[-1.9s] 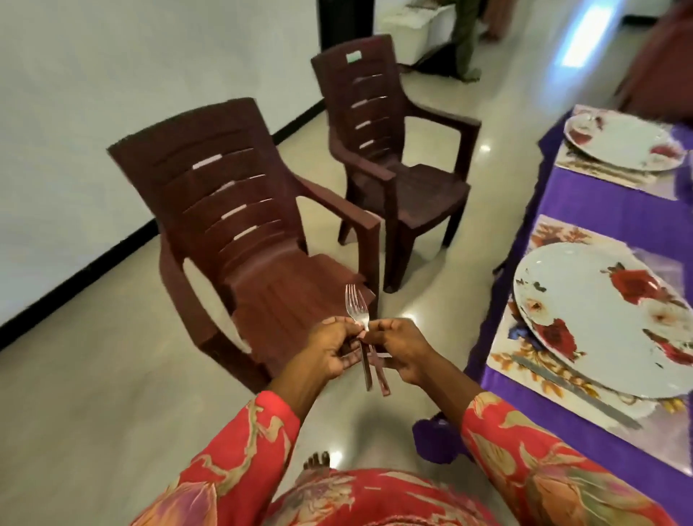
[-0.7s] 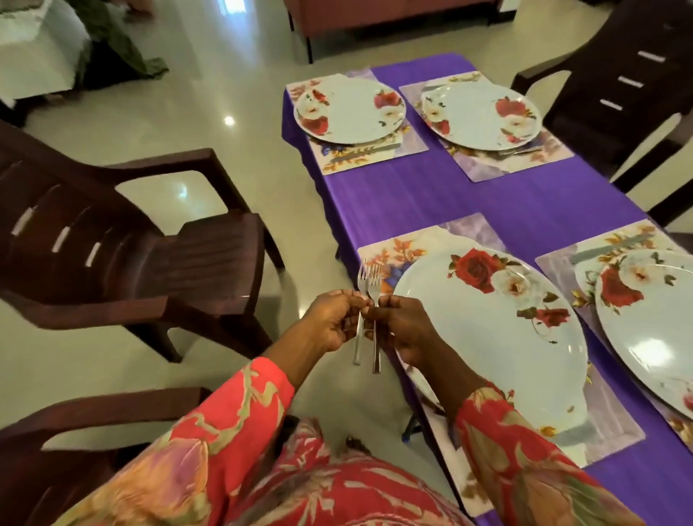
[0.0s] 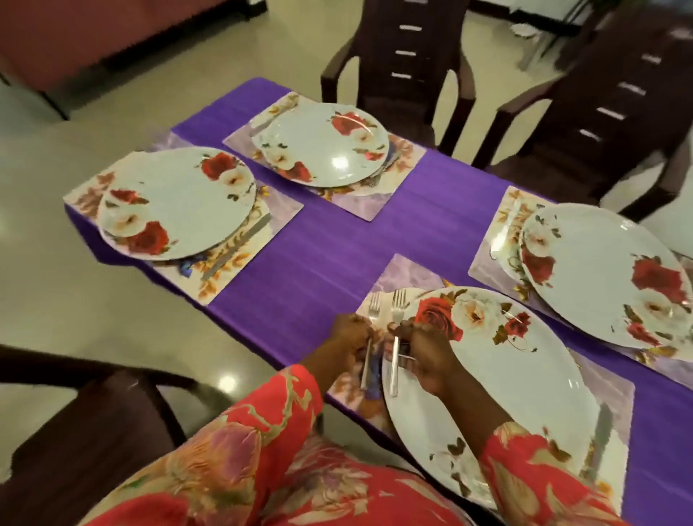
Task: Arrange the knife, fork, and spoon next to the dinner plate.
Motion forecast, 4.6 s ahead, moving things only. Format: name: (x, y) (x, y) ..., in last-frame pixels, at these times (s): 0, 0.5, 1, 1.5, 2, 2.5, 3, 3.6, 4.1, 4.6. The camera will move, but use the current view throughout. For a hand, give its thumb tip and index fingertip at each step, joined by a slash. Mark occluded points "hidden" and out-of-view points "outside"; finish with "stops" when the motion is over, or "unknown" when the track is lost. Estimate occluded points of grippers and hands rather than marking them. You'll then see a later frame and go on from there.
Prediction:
metal fork: (369, 338) (380, 332) (380, 335) (379, 328) stops
metal fork: (396, 341) (405, 338) (405, 346) (367, 316) (276, 252) (161, 187) (117, 173) (135, 182) (138, 160) (138, 160)
left hand: (371, 338)/(373, 328) (381, 318)/(377, 316) (376, 315)/(375, 315) (369, 299)/(367, 297) (274, 250)/(273, 240) (169, 180)/(162, 175) (124, 170)/(115, 163) (133, 175)/(138, 176) (164, 145)/(165, 145) (306, 243)/(299, 254)
right hand: (391, 332)/(386, 328) (404, 324)/(399, 319) (406, 328)/(400, 323) (366, 312)/(363, 304) (274, 252)/(275, 247) (174, 203)/(175, 199) (173, 201)/(171, 198) (178, 195)/(172, 192) (203, 212)/(195, 207) (305, 256)/(287, 261)

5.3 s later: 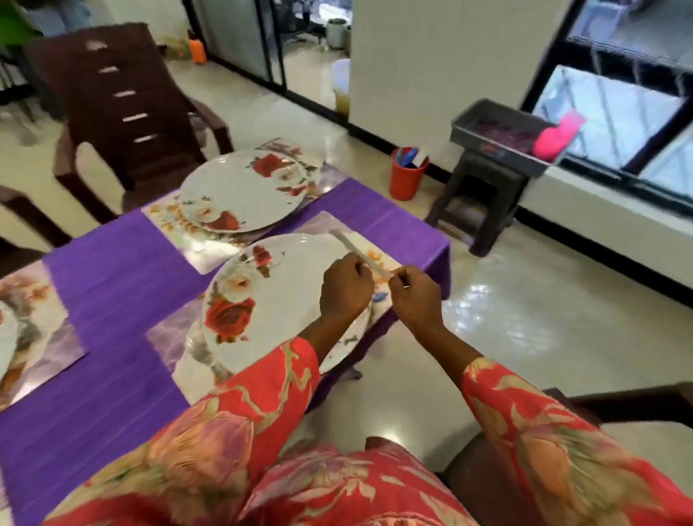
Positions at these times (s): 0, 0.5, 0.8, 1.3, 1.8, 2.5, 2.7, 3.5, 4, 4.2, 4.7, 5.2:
metal spoon: hidden hidden hidden (534, 165) (534, 165) (534, 165) (534, 165) (533, 166) (534, 149) (537, 134) (542, 101) (499, 96)
left hand: (358, 263)/(361, 269) (499, 233)/(493, 240) (543, 208)/(534, 217) (565, 179)/(555, 188) (571, 146)/(569, 150) (534, 120)/(531, 126) (528, 122)/(526, 128) (521, 163)/(521, 165) (525, 152)/(524, 153) (528, 141)/(531, 133) (543, 103)/(546, 102) (507, 96)/(507, 94)
right hand: (395, 275)/(390, 281) (524, 263)/(519, 271) (576, 241)/(570, 250) (596, 208)/(590, 217) (585, 168)/(582, 175) (548, 138)/(545, 140) (537, 142)/(539, 140) (526, 172)/(529, 174) (526, 155)/(530, 150) (530, 141)/(533, 135) (538, 107)/(538, 99) (502, 98)/(498, 99)

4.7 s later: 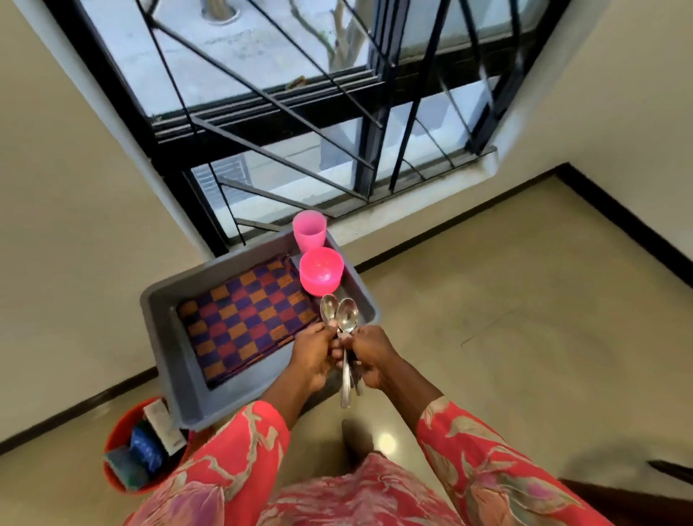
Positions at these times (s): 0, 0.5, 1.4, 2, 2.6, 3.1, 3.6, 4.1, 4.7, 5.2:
metal spoon: (346, 345) (343, 513) outside hidden hidden hidden hidden hidden hidden hidden
left hand: (334, 326)/(345, 329) (344, 479)/(352, 490) outside unknown
right hand: (344, 346)/(332, 342) (340, 489)/(332, 492) outside unknown

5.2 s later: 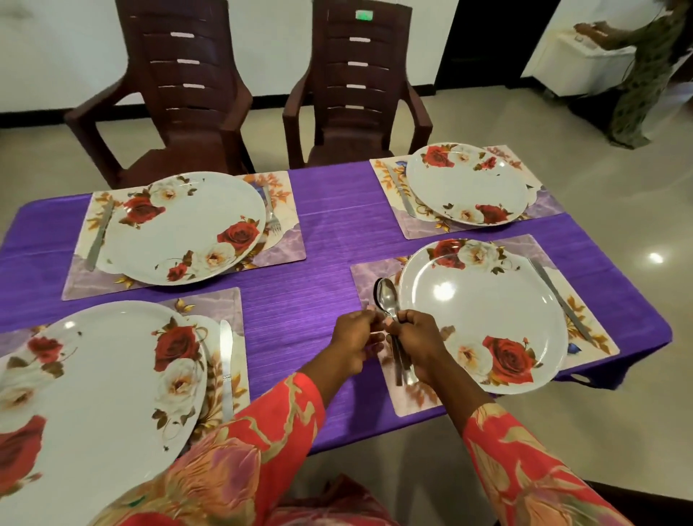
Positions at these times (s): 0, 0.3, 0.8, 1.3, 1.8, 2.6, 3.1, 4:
metal spoon: hidden (319, 339) (142, 377) outside outside outside stops
metal spoon: (397, 328) (327, 327) (157, 359) (13, 397) outside outside outside outside
left hand: (376, 315)/(383, 318) (314, 323)/(315, 319) (142, 362)/(137, 355) outside outside outside outside outside
right hand: (385, 322)/(383, 329) (315, 327)/(312, 329) (141, 362)/(144, 362) outside outside outside outside outside

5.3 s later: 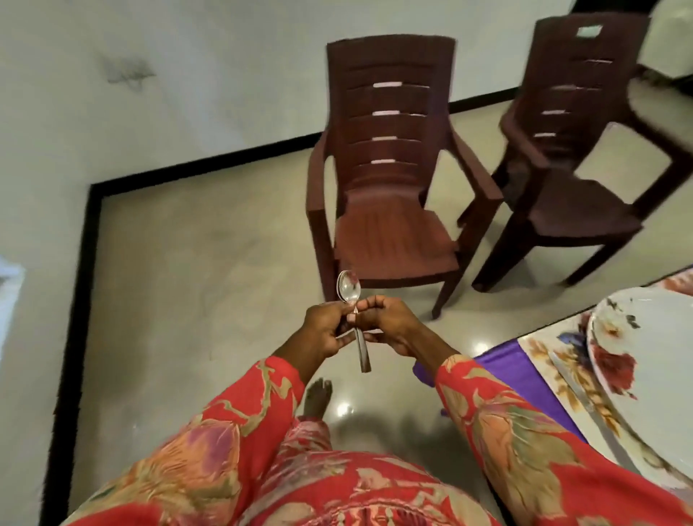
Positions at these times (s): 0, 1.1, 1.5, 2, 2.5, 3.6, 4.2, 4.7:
metal spoon: (356, 320) (530, 210) (620, 235) outside outside outside stops
metal spoon: (357, 320) (538, 207) (639, 224) outside outside outside outside outside
left hand: (356, 310)/(358, 304) (528, 216)/(539, 210) (622, 236)/(636, 238) outside outside outside outside outside
right hand: (348, 318)/(357, 307) (528, 216)/(532, 211) (625, 232)/(627, 229) outside outside outside outside outside

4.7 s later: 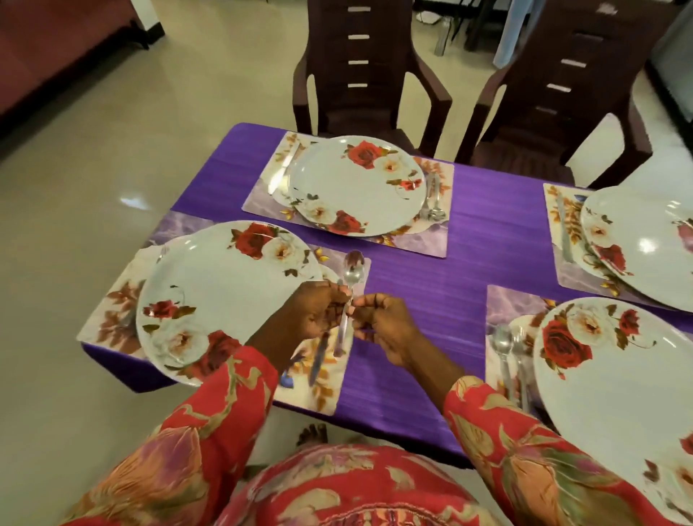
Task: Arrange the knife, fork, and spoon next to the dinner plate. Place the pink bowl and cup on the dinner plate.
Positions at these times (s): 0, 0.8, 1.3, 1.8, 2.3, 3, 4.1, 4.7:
metal spoon: (348, 300) (118, 274) (131, 280) (129, 270) (129, 270) hidden hidden hidden
left hand: (347, 297)/(352, 293) (137, 275)/(133, 269) (135, 273)/(138, 274) (170, 213)/(176, 225) (386, 248)/(383, 266) outside outside outside
right hand: (348, 311)/(353, 306) (239, 303)/(235, 303) (248, 299)/(241, 300) (280, 296)/(275, 298) (415, 304)/(411, 309) outside outside outside

